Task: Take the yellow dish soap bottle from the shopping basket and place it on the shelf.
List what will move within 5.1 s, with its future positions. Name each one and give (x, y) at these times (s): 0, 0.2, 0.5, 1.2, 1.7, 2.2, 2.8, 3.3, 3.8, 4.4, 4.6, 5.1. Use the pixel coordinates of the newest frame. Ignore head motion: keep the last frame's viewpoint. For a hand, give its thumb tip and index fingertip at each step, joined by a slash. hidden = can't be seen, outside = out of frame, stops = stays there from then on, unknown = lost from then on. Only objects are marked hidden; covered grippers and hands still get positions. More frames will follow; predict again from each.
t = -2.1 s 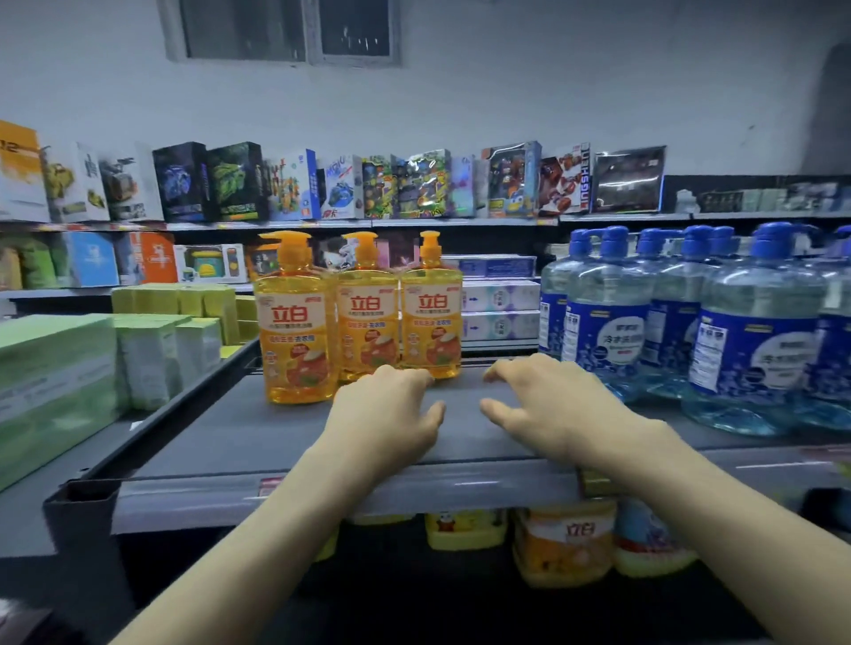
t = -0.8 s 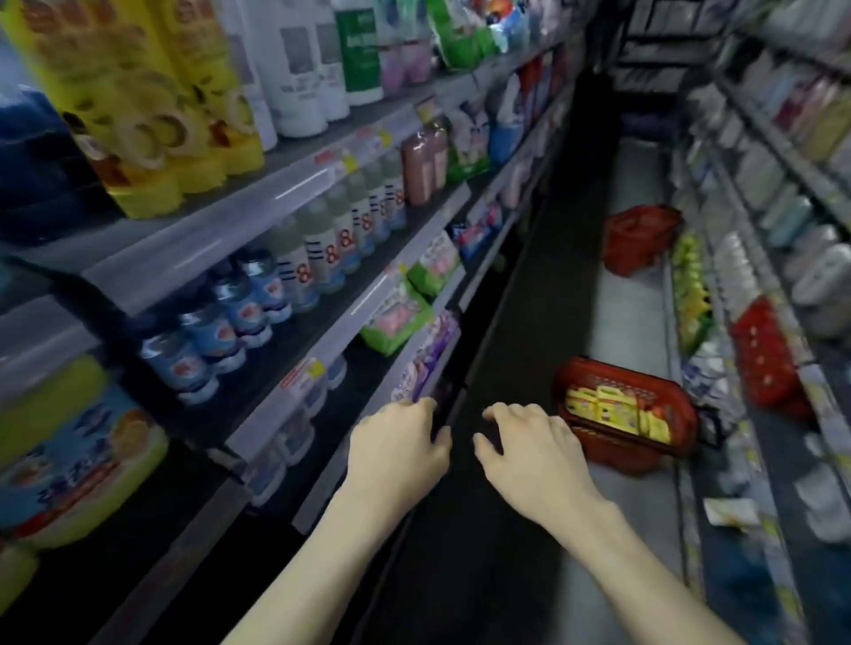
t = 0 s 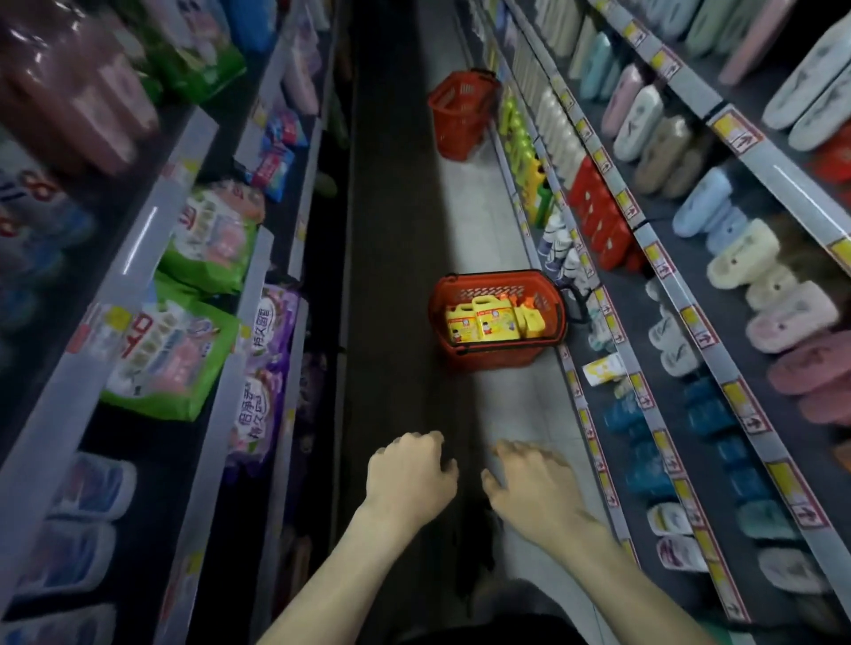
large yellow dish soap jug with orange pump: (496, 321) (496, 321) (496, 321) (496, 321) (496, 321) (496, 321) (496, 321) (493, 320) (503, 305) (499, 233) (494, 196) (484, 79)
left hand: (453, 454)/(440, 442) (477, 404)/(465, 406) (499, 353)/(488, 353) (471, 268)/(467, 274) (503, 249)/(496, 255) (491, 278)/(486, 284) (487, 319)/(474, 311) (488, 310)/(477, 322) (500, 297)/(493, 306) (493, 219)/(488, 233) (491, 181)/(484, 197) (478, 57)/(472, 73)
right hand: (484, 466)/(492, 448) (507, 420)/(513, 412) (517, 386)/(521, 377) (507, 285)/(513, 284) (535, 257)/(540, 259) (525, 276)/(527, 277) (514, 318)/(516, 311) (494, 323)/(507, 329) (498, 300)/(512, 317) (501, 229)/(504, 238) (499, 192)/(504, 203) (488, 79)/(495, 84)

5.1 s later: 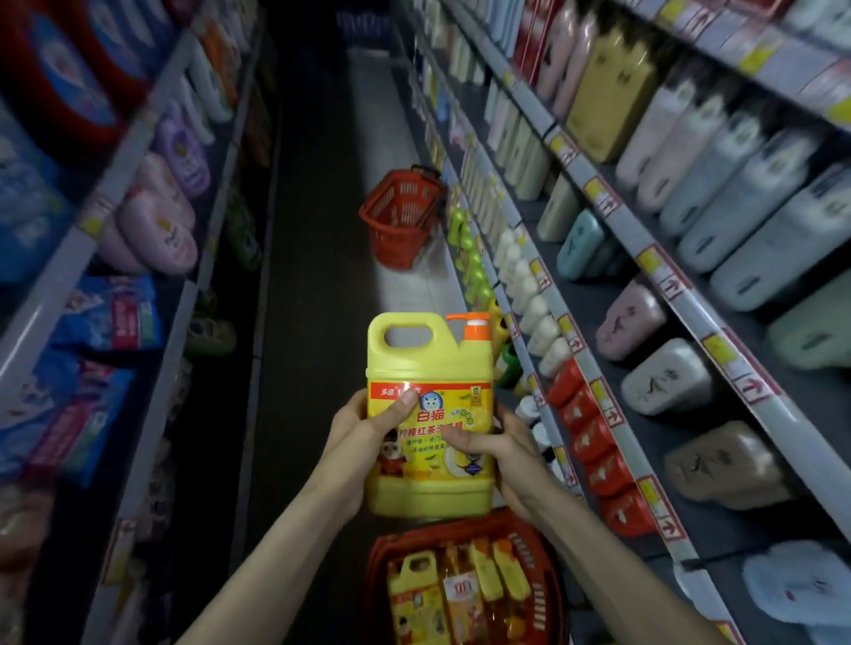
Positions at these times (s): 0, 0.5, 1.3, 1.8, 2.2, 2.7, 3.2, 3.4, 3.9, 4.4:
large yellow dish soap jug with orange pump: (431, 418) (417, 328) outside hidden hidden hidden hidden hidden hidden hidden
left hand: (416, 396)/(406, 388) (399, 314)/(376, 294) unknown
right hand: (438, 442)/(451, 404) (434, 358)/(442, 310) outside unknown

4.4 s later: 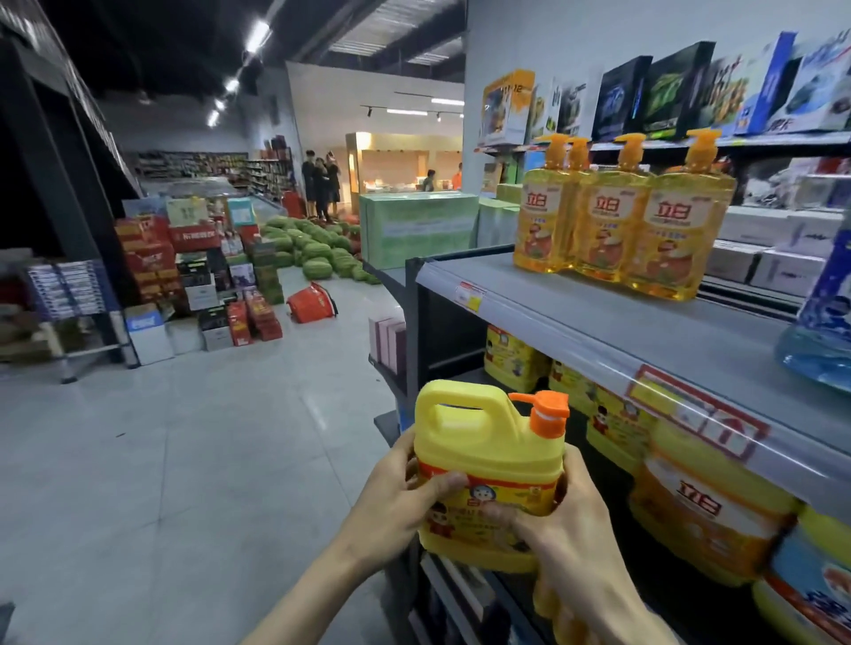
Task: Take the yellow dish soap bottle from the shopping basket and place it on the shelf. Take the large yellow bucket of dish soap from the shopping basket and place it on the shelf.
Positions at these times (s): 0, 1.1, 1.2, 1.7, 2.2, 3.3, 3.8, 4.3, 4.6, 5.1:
large yellow dish soap jug with orange pump: (487, 476) (517, 396) (518, 398) (526, 398) (532, 396) (557, 386) stops
left hand: (463, 471)/(448, 422) (477, 387)/(486, 354) (483, 386)/(490, 358) (483, 390)/(492, 366) (479, 415)/(495, 393) (517, 379)/(531, 381) (519, 398)/(533, 383) (513, 448)/(530, 440) (554, 536)/(579, 516) outside
right hand: (477, 510)/(522, 438) (494, 409)/(536, 390) (493, 408)/(540, 393) (503, 414)/(558, 401) (487, 427)/(550, 418) (527, 418)/(576, 403) (527, 420)/(570, 401) (539, 470)/(570, 460) (587, 594)/(630, 589) outside

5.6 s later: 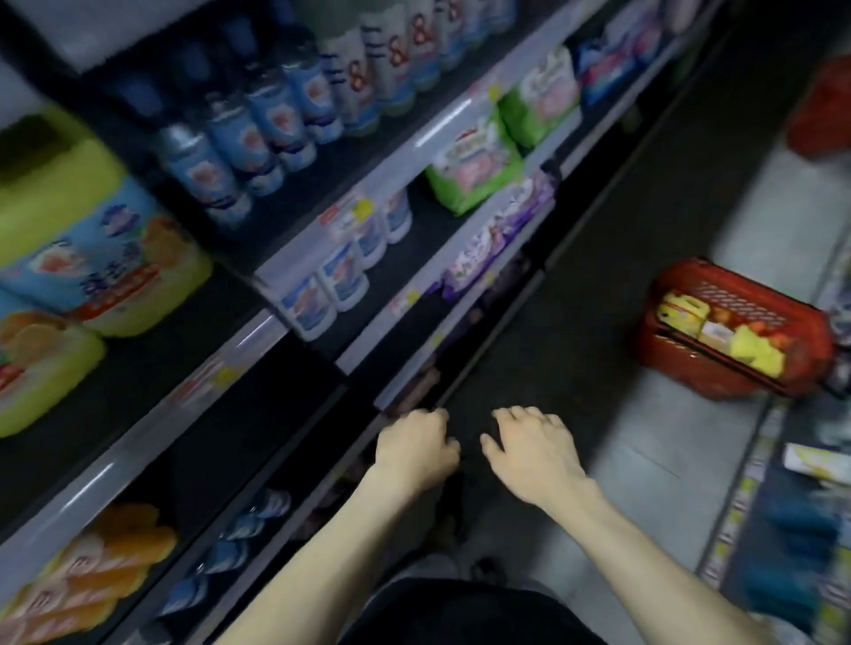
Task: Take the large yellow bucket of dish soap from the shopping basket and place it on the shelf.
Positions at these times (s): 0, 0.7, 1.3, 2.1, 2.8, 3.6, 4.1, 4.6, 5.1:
large yellow dish soap jug with orange pump: (682, 315) (682, 315) (682, 315) (682, 315) (682, 315) (683, 315) (685, 313) (689, 313) (735, 279)
left hand: (452, 437)/(442, 429) (577, 373)/(569, 366) (696, 308)/(679, 308) (740, 225)/(725, 231) (703, 284)/(691, 285) (680, 320)/(659, 317) (694, 314)/(662, 314) (704, 315)/(678, 310) (745, 276)/(727, 275)
right hand: (484, 434)/(497, 417) (608, 386)/(621, 390) (727, 332)/(736, 340) (788, 236)/(793, 246) (747, 297)/(746, 301) (698, 326)/(693, 327) (699, 324)/(693, 327) (700, 324)/(693, 331) (750, 285)/(748, 288)

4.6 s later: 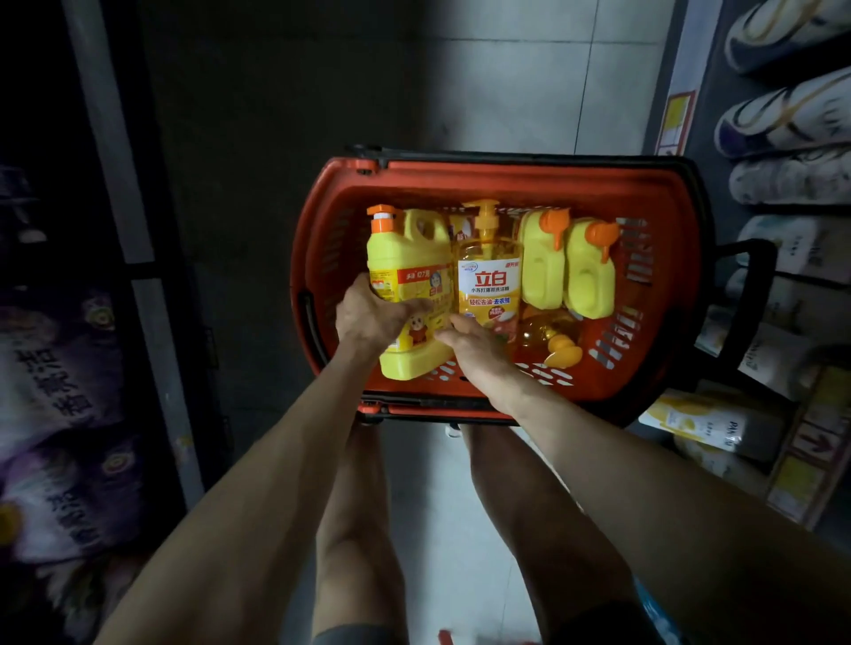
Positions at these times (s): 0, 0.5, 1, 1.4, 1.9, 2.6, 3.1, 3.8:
large yellow dish soap jug with orange pump: (411, 293) (416, 316) (111, 635) hidden hidden hidden hidden hidden
left hand: (435, 299)/(391, 284) (418, 357)/(395, 292) unknown
right hand: (436, 327)/(438, 317) (463, 306)/(465, 308) unknown

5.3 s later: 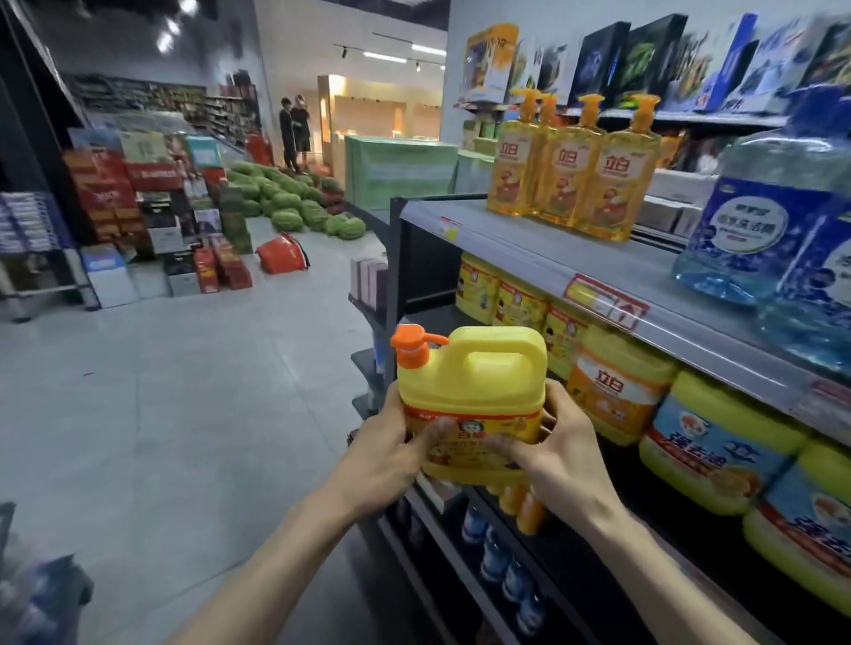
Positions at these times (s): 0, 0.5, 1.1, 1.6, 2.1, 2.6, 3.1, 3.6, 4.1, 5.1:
large yellow dish soap jug with orange pump: (472, 406) (445, 360) (442, 303) (444, 291) (446, 293) (448, 286) (452, 284) (455, 285) (454, 285) hidden
left hand: (455, 413)/(431, 372) (422, 366)/(419, 339) (422, 308)/(424, 286) (427, 289)/(430, 269) (420, 318)/(430, 292) (432, 304)/(434, 285) (429, 304)/(441, 281) (429, 305)/(440, 287) (436, 307)/(446, 299) outside
right hand: (480, 437)/(510, 382) (452, 389)/(471, 346) (438, 319)/(472, 312) (441, 307)/(477, 297) (424, 337)/(464, 317) (423, 324)/(467, 303) (428, 323)/(473, 304) (432, 332)/(473, 305) (442, 333)/(471, 316) outside

